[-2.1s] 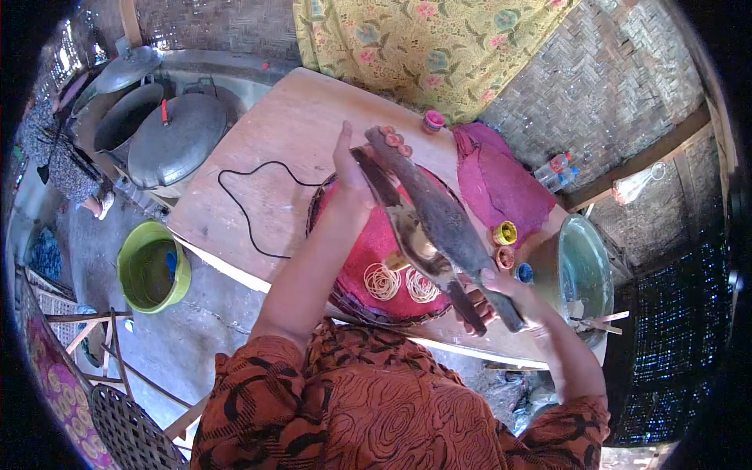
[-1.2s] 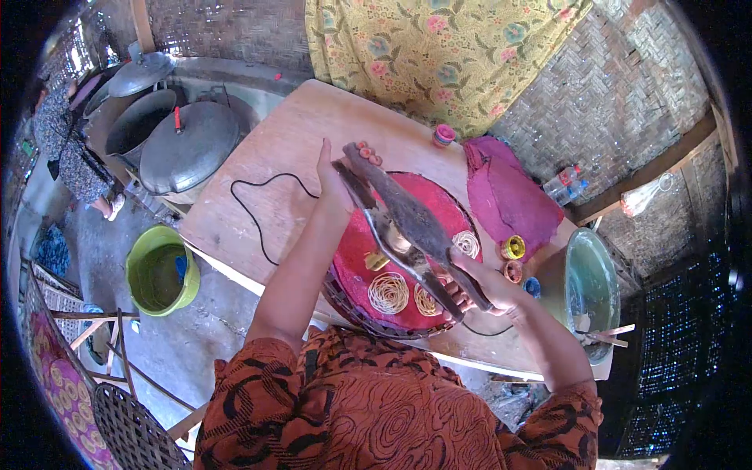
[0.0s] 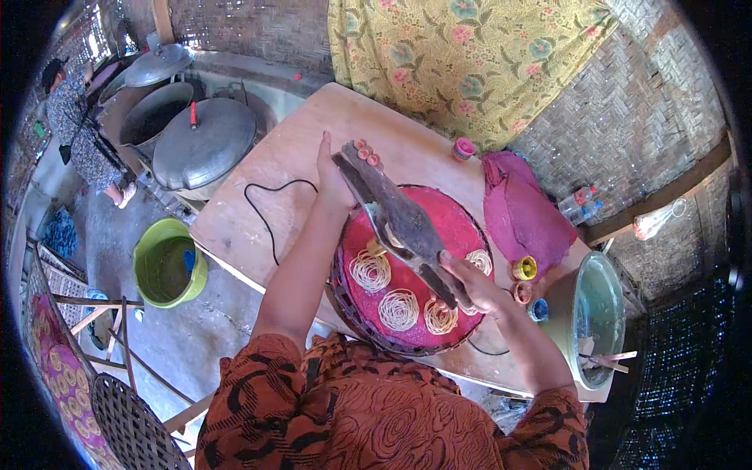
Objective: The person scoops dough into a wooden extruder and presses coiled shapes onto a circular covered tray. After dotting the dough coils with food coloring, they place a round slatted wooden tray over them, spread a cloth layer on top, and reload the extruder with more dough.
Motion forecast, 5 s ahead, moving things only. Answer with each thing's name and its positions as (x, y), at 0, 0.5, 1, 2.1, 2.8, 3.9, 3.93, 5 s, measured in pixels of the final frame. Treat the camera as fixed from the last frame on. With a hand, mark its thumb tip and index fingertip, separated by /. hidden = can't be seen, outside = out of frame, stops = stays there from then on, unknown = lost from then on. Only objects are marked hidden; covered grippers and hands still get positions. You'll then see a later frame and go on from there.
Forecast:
wooden extruder plunger with handlebar: (407, 221) (399, 177) (404, 176) (431, 165) (438, 170) (471, 329) (495, 327) (667, 313)
wooden extruder body with brass barrel: (389, 239) (384, 197) (387, 194) (417, 181) (427, 186) (470, 300) (486, 298) (669, 280)
left hand: (327, 132)/(355, 148) (315, 108)/(340, 116) (317, 101)/(341, 110) (352, 101)/(374, 108) (364, 111)/(383, 119) (508, 311)/(505, 288) (517, 314)/(514, 292) (665, 291)/(670, 281)
right hand: (446, 253)/(432, 279) (441, 197)/(437, 239) (446, 199)/(444, 238) (465, 174)/(463, 218) (472, 184)/(475, 220) (510, 301)/(500, 292) (525, 314)/(520, 290) (637, 334)/(629, 328)

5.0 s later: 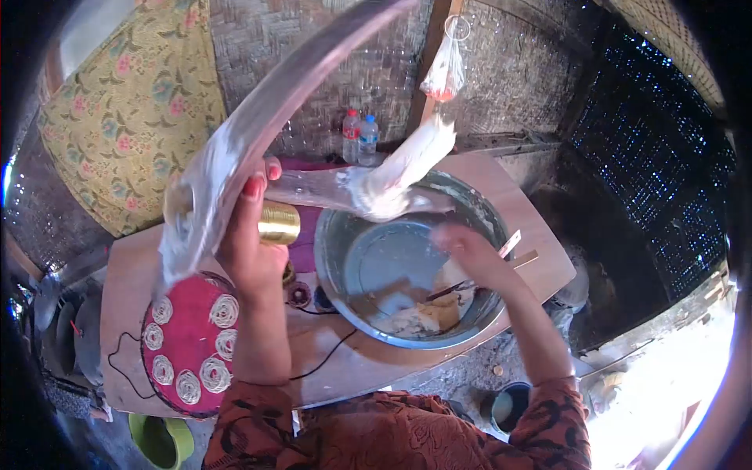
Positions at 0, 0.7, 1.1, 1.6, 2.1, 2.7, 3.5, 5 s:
wooden extruder plunger with handlebar: (378, 190) (404, 213) (407, 224) (400, 224) (402, 223) (359, 212) (284, 195) (305, 209)
wooden extruder body with brass barrel: (217, 188) (372, 189) (376, 196) (363, 202) (359, 198) (473, 151) (396, 179) (310, 106)
wooden dough spatula: (464, 286) (433, 306) (424, 320) (382, 290) (381, 283) (580, 269) (544, 224) (481, 297)
scooped lump of dough: hidden (406, 304) (397, 303) (364, 284) (364, 280) (534, 263) (410, 171) (317, 92)
left hand: (260, 196)/(260, 167) (401, 202)/(396, 180) (403, 212)/(401, 187) (393, 214)/(372, 177) (389, 206)/(373, 179) (476, 137)/(488, 111) (406, 174)/(404, 154) (343, 122)/(330, 102)
right hand: (458, 230)/(446, 228) (457, 302)/(445, 294) (445, 311)/(429, 303) (409, 292)/(397, 287) (405, 286)/(393, 285) (596, 285)/(582, 268) (583, 278)/(582, 252) (502, 288)/(496, 270)

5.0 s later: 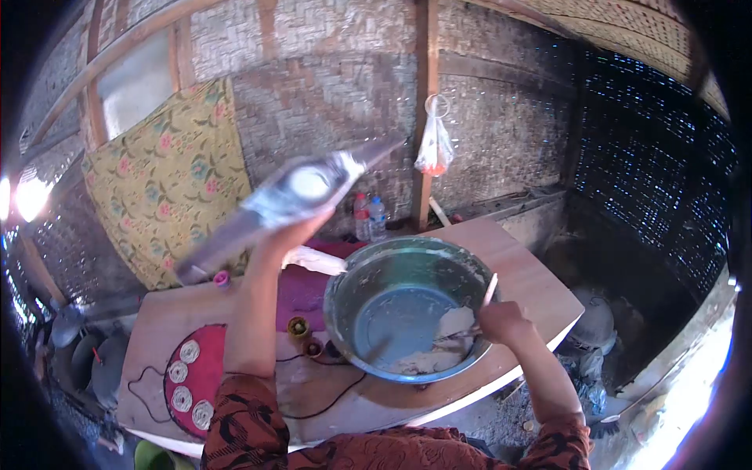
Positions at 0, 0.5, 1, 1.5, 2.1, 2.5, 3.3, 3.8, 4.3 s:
wooden extruder plunger with handlebar: (303, 258) (310, 365) (175, 339) (155, 368) (171, 282) (183, 288) (171, 295) (169, 290) (173, 330)
wooden extruder body with brass barrel: (303, 192) (228, 287) (176, 384) (169, 389) (168, 308) (182, 307) (169, 308) (165, 303) (172, 344)
left hand: (324, 201)/(316, 188) (240, 292)/(243, 291) (188, 388)/(194, 372) (172, 407)/(185, 391) (140, 261)/(153, 253) (156, 282)/(162, 276) (146, 280)/(150, 278) (135, 267)/(141, 269) (144, 310)/(148, 310)
right hand: (479, 324)/(474, 309) (333, 322)/(286, 347) (177, 383)/(174, 320) (148, 387)/(166, 360) (185, 288)/(193, 325) (187, 291)/(202, 312) (178, 299)/(193, 317) (186, 301)/(198, 319) (181, 330)/(193, 354)

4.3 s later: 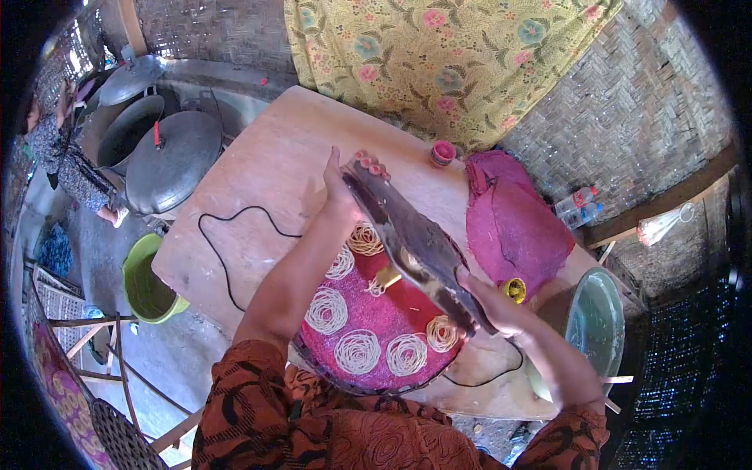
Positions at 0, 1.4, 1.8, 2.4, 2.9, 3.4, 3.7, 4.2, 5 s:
wooden extruder plunger with handlebar: (423, 241) (428, 262) (439, 281) (444, 300) (475, 255) (484, 244) (468, 242) (479, 254) (475, 234)
wooden extruder body with brass barrel: (402, 261) (407, 281) (419, 303) (424, 318) (455, 272) (465, 262) (450, 257) (464, 271) (460, 253)
left hand: (337, 143)/(358, 157) (331, 145)/(352, 176) (348, 170)/(366, 197) (355, 182)/(374, 210) (395, 144)/(413, 166) (395, 142)/(413, 159) (389, 133)/(404, 152) (415, 157)/(424, 177) (393, 152)/(396, 172)
right hand: (462, 270)/(444, 303) (480, 295)/(461, 328) (489, 314)/(477, 348) (484, 329)/(474, 358) (511, 278)/(498, 313) (522, 264)/(514, 306) (506, 268)/(501, 301) (518, 278)/(509, 309) (490, 257)/(458, 263)

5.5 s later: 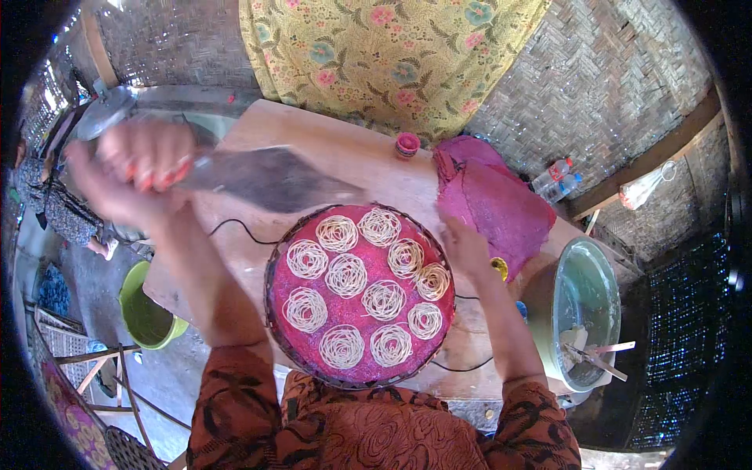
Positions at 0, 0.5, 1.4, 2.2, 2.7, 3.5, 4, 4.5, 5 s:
wooden extruder plunger with handlebar: (270, 179) (172, 352) (172, 355) (138, 362) (149, 354) (165, 341) (165, 335) (171, 428) outside
wooden extruder body with brass barrel: hidden hidden (161, 377) hidden hidden (163, 364) (159, 357) outside outside
small yellow cup: (498, 269) (498, 269) (506, 266) (307, 218) (297, 347) (456, 305) stops
right hand: (438, 234)/(437, 221) (499, 302)/(499, 301) (513, 269)/(516, 262) (316, 211)/(320, 199) (305, 334)/(302, 325) (469, 304)/(469, 299) (492, 307)/(498, 298) (457, 349)/(459, 339) outside

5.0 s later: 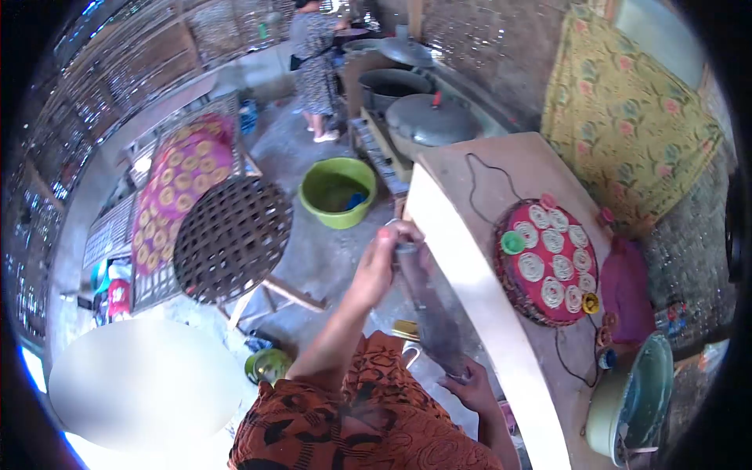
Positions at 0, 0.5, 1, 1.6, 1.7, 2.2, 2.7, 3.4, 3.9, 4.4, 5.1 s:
wooden extruder plunger with handlebar: (435, 311) (511, 444) outside (573, 453) (581, 450) (613, 423) (611, 410) (616, 395) (624, 334) (662, 261) (662, 261)
wooden extruder body with brass barrel: (414, 329) (514, 410) (525, 430) (537, 426) (540, 428) (561, 430) (558, 423) (579, 395) (591, 375) (606, 358) hidden
small orange cup: (610, 320) (610, 320) (610, 320) (610, 320) (610, 320) (610, 320) (610, 320) (610, 320) (610, 320) (610, 320) (606, 270)
round slatted bamboo tray: (233, 239) (229, 242) (226, 233) (472, 214) (517, 227) (564, 256) (560, 259) (570, 263) (562, 258) (571, 251) (563, 169)
left hand: (374, 229)/(404, 238) (217, 253)/(215, 240) (218, 246)/(213, 219) (453, 215)/(471, 188) (499, 225)/(518, 202) (556, 254)/(573, 241) (552, 257)/(570, 245) (560, 238)/(570, 220) (551, 241)/(564, 229) (552, 242)/(567, 229) (536, 159)/(542, 137)
right hand: (438, 383)/(447, 359) (496, 450)/(506, 443) (504, 467)/(512, 463) (507, 464)/(515, 463) (511, 465)/(517, 465) (530, 460)/(533, 463) (530, 452)/(532, 456) (538, 441)/(549, 443) (568, 409)/(585, 404) (629, 333)/(631, 332) (610, 268)/(612, 272)

